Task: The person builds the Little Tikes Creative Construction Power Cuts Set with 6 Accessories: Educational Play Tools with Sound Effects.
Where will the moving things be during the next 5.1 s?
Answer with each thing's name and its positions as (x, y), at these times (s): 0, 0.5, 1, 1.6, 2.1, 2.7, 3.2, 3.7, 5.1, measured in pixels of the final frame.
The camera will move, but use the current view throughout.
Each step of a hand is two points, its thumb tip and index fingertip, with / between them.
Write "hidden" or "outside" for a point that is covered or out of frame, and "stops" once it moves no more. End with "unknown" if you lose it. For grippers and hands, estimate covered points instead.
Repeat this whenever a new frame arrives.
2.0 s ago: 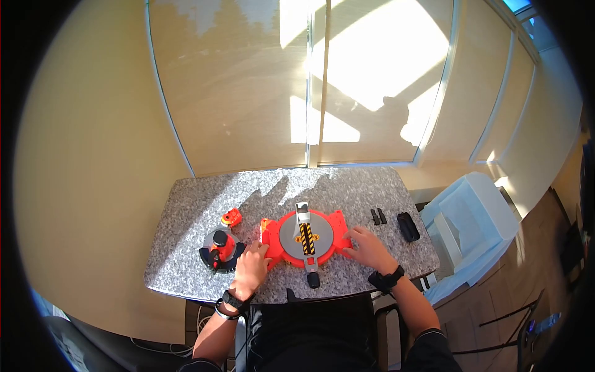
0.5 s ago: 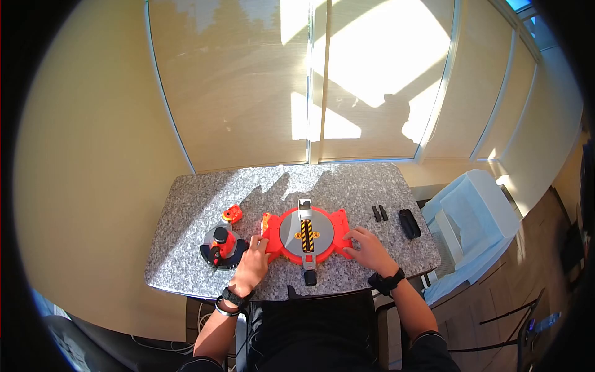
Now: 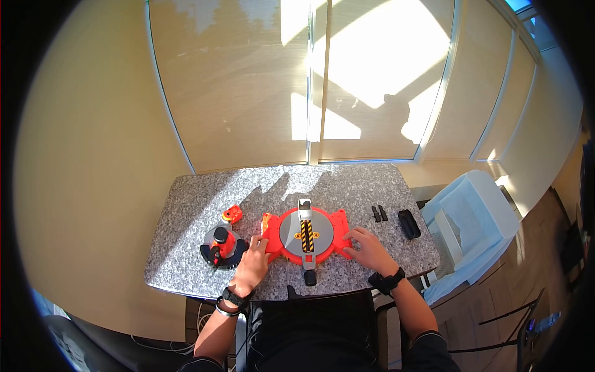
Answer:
small black fence piece: (383, 213) (383, 213) (383, 212) (383, 210) (381, 211) (345, 216) (331, 222) stops
right hand: (346, 248)/(346, 237) (348, 245)/(348, 234) (378, 215)/(377, 208) (382, 213)/(387, 205) (383, 215)/(388, 207) (351, 217)/(348, 210) (339, 220)/(334, 215) stops

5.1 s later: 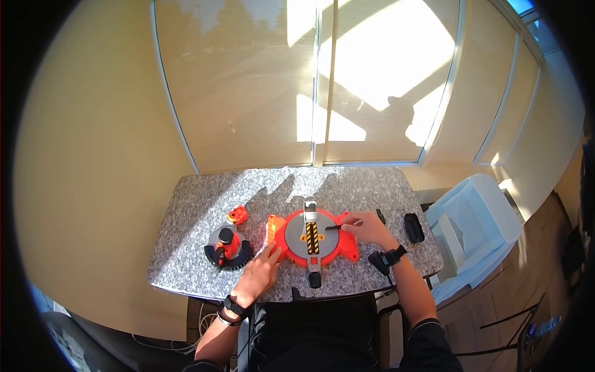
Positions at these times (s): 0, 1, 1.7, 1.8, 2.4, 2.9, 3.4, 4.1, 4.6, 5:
small black fence piece: (381, 217) (379, 214) (370, 221) (364, 222) (326, 240) (295, 230) (287, 228) stops
left hand: (277, 263)/(279, 247) (279, 257)/(278, 243) (285, 255)/(287, 240) (286, 255)/(288, 240) (307, 250)/(308, 236) (286, 233)/(288, 226) (277, 227)/(280, 222) (276, 232)/(281, 222) (278, 241)/(280, 222) (278, 241)/(281, 223)
right hand: (346, 225)/(342, 219) (378, 215)/(383, 204) (371, 216)/(371, 207) (367, 217)/(365, 209) (338, 238)/(338, 232) (334, 242)/(334, 231) (346, 253)/(346, 243) stops

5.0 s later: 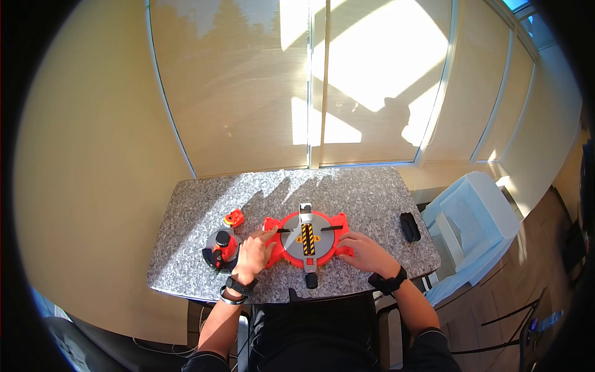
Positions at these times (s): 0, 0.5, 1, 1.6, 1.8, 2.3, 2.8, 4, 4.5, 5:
red, gray and black toy saw head: (225, 246) (225, 246) (225, 246) (225, 246) (225, 246) (225, 246) (225, 246) (235, 246) (277, 254) (288, 255)
left hand: (274, 242)/(276, 224) (274, 242)/(276, 225) (274, 243)/(276, 227) (274, 246)/(274, 223) (274, 248)/(271, 223) (215, 237)/(208, 220) (204, 240)/(201, 234) (218, 239)/(215, 228) (261, 247)/(260, 231) (278, 249)/(275, 231)
right hand: (342, 255)/(341, 247) (341, 255)/(340, 247) (340, 255)/(339, 247) (341, 256)/(340, 248) (341, 255)/(341, 247) (341, 257)/(340, 248) (342, 256)/(341, 247) (324, 230)/(319, 220) (303, 234)/(291, 218) (306, 239)/(299, 220)

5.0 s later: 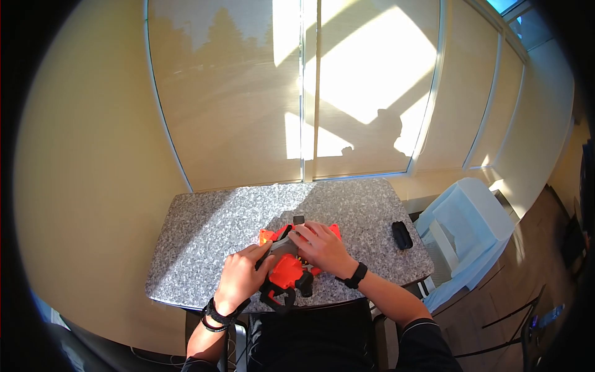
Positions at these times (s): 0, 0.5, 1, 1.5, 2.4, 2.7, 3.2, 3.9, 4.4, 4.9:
red, gray and black toy saw head: (283, 264) (288, 253) (301, 219) (301, 205) (304, 206) (307, 212) (308, 218) stops
left hand: (273, 258)/(269, 241) (273, 251)/(269, 230) (268, 258)/(260, 241) (277, 272)/(271, 257) (276, 274)/(271, 264) (276, 274)/(272, 263) (276, 274)/(272, 264) (277, 273)/(272, 265) (278, 271)/(271, 269) (273, 270)/(268, 256)
right hand: (300, 248)/(292, 231) (305, 246)/(296, 225) (305, 224)/(300, 208) (303, 213)/(299, 203) (300, 217)/(299, 207) stops

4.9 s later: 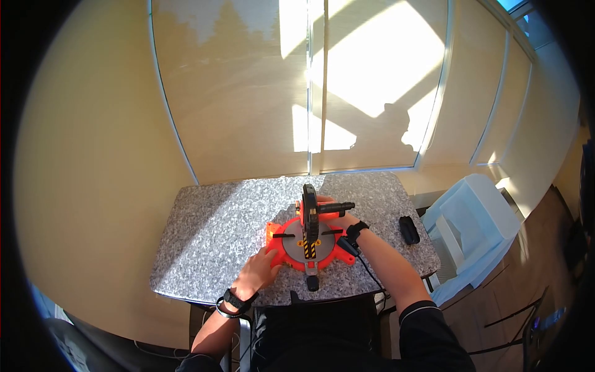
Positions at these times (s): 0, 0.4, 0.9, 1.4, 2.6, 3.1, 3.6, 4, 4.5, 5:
red, gray and black toy saw head: (314, 213) (314, 213) (314, 214) (315, 215) (315, 236) (315, 236) (315, 227) (315, 217) (315, 219) (315, 231)
left hand: (279, 263)/(274, 249) (274, 266)/(273, 244) (270, 267)/(272, 242) (268, 269)/(273, 243) (274, 271)/(273, 245) stops
right hand: (309, 207)/(304, 204) (321, 217)/(315, 200) (362, 207)/(347, 185) (333, 227)/(327, 203) (327, 262)/(327, 236) (327, 263)/(328, 236) (329, 248)/(329, 217) (329, 233)/(331, 202) (329, 238)/(330, 215) (330, 260)/(330, 247)

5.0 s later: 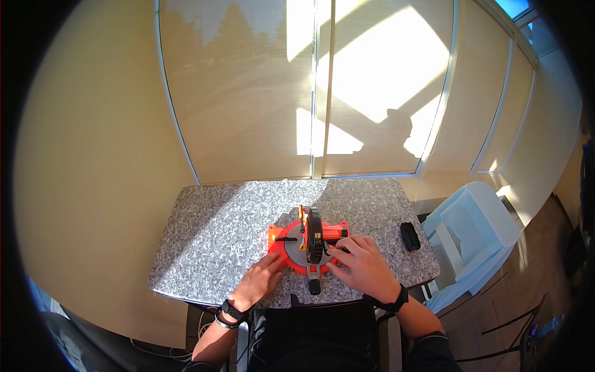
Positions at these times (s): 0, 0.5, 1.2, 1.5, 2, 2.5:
red, gray and black toy saw head: (317, 235) (317, 239) (317, 234) (318, 226) stops
right hand: (333, 265)/(332, 251) (330, 270)/(332, 264) (335, 264)/(334, 251) (342, 258)/(341, 248) (390, 229)/(395, 224) (406, 244)/(417, 238)

